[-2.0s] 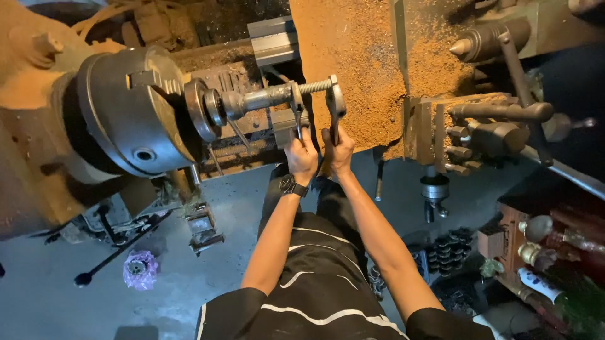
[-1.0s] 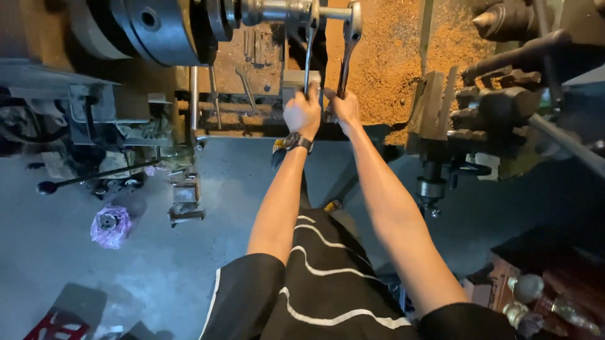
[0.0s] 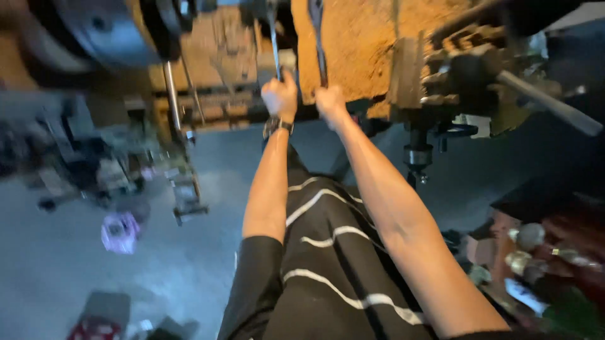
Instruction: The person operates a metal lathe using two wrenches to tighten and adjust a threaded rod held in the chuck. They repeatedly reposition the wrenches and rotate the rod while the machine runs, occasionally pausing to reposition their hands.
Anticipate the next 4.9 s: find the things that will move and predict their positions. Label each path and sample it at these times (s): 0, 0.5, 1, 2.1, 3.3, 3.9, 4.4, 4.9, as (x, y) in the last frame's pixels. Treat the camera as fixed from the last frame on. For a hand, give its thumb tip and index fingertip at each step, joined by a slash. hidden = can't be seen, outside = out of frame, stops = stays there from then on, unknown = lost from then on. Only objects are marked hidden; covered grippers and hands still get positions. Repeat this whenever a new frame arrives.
red-handled adjustable wrench: (320, 49) (321, 55) (319, 56) (324, 61) (317, 50) (319, 50) (325, 46) (325, 45)
left hand: (286, 72)/(285, 73) (280, 81)/(282, 77) (288, 73)/(288, 87) (288, 72)/(289, 88) (290, 72)/(290, 90) (292, 68)/(291, 89) (286, 77)/(286, 73) (286, 78)/(288, 77)
right hand: (312, 93)/(315, 97) (327, 97)/(327, 102) (308, 96)/(316, 103) (315, 86)/(324, 99) (307, 64)/(314, 83) (325, 75)/(315, 98) (328, 80)/(322, 110) (334, 84)/(333, 116)

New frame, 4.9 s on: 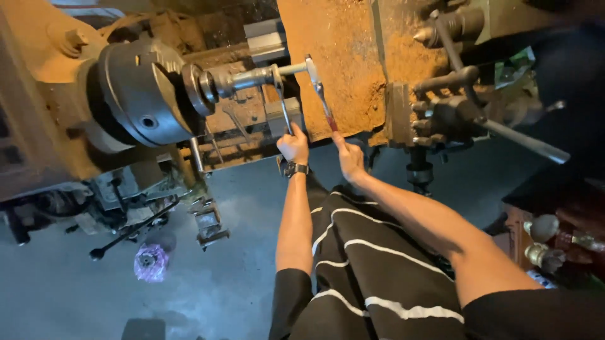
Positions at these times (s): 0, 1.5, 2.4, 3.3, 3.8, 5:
black-handled adjustable wrench: (285, 109) (290, 111) (288, 111) (287, 113) (287, 116) (335, 175)
red-handled adjustable wrench: (324, 104) (320, 109) (372, 193) (323, 115) (328, 128) (351, 188)
left hand: (292, 129)/(293, 127) (299, 125)/(299, 138) (301, 125)/(301, 135) (297, 127)/(299, 138) (300, 127)/(300, 138) (324, 195)/(320, 186)
right hand: (335, 136)/(336, 161) (305, 149)/(312, 155) (358, 210)/(369, 215) (315, 133)/(322, 149) (318, 145)/(323, 157) (338, 180)/(339, 184)

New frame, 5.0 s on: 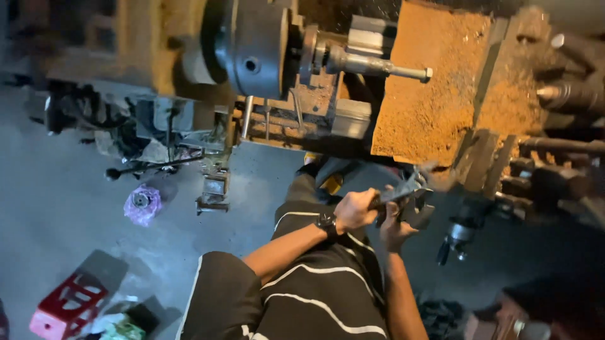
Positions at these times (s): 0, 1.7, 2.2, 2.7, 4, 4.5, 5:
black-handled adjustable wrench: (395, 194) hidden (320, 249) (318, 242) (296, 251) (343, 262) (364, 282)
red-handled adjustable wrench: (406, 213) hidden (309, 262) (303, 251) (280, 262) (333, 276) (354, 290)
left hand: (374, 209)/(376, 199) outside outside outside unknown
right hand: (396, 200)/(393, 204) (343, 239)/(354, 250) (311, 251)/(316, 257) (309, 236)/(310, 237) (290, 244)/(295, 253) (337, 258)/(338, 261) (357, 278)/(359, 284)

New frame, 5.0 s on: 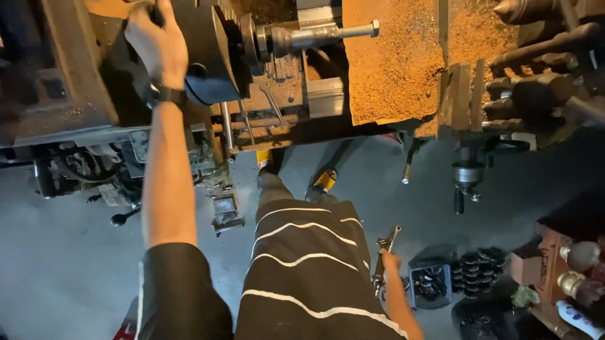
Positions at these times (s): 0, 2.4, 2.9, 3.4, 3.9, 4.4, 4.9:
black-handled adjustable wrench: (388, 253) hidden (302, 309) (305, 260) (351, 180) (343, 174) (337, 112)
red-handled adjustable wrench: (381, 263) hidden (289, 316) (299, 264) (378, 193) (409, 179) (428, 193)
left hand: (162, 1)/(166, 4) outside unknown
right hand: (380, 251)/(384, 256) (267, 207)/(270, 215) (289, 307)/(294, 310) (300, 258)/(302, 262) (350, 175)/(353, 173) (399, 182)/(409, 193) (417, 196)/(432, 211)

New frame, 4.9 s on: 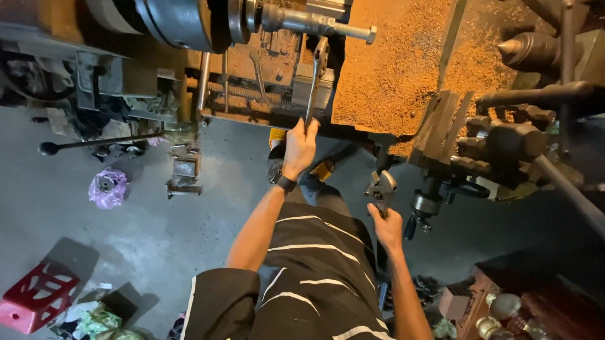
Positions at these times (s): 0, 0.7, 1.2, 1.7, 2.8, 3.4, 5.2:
black-handled adjustable wrench: (313, 93) (305, 84) (315, 83) (322, 71) (322, 61) (324, 63) (328, 67)
red-handled adjustable wrench: (382, 206) (373, 195) (373, 192) (364, 192) (359, 78) (357, 72) (358, 90)
round steel lathe chuck: (184, 21) (184, 21) outside outside stops
left hand: (313, 120)/(316, 127) (309, 116)/(308, 124) (314, 112)/(312, 109) (322, 80)/(323, 84) (323, 61)/(318, 75) (318, 60)/(318, 73) (338, 67)/(333, 71)
right hand: (371, 206)/(380, 225) (362, 194)/(372, 209) (362, 193)/(373, 209) (357, 196)/(364, 208) (347, 83)/(342, 100) (341, 78)/(347, 78) (329, 113)/(332, 119)

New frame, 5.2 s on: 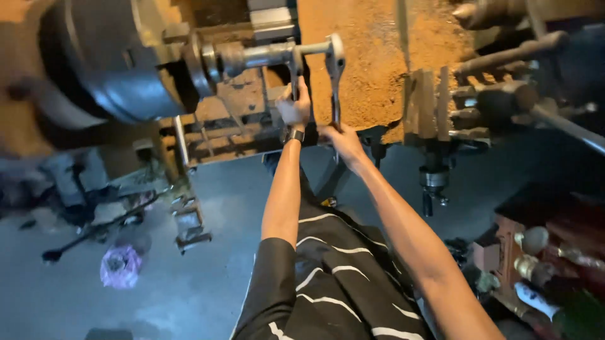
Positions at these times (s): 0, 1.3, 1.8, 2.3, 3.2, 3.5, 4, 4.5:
black-handled adjustable wrench: (296, 80) (292, 77) (293, 81) (291, 71) (300, 173) (298, 135) (311, 99) (306, 94)
red-handled adjustable wrench: (336, 94) (340, 96) (350, 100) (346, 98) (408, 234) (403, 229) (412, 224) (414, 219)
left hand: (306, 77)/(302, 83) (290, 82)/(295, 82) (287, 88)/(300, 73) (303, 65)/(299, 75) (306, 165)/(314, 170) (312, 119)/(313, 138) (317, 87)/(321, 105) (320, 64)/(306, 84)
right hand: (316, 126)/(321, 130) (343, 124)/(349, 148) (352, 126)/(360, 155) (337, 137)/(348, 159) (391, 231)/(394, 226) (394, 232)/(396, 233) (403, 224)/(406, 233) (407, 220)/(406, 227)

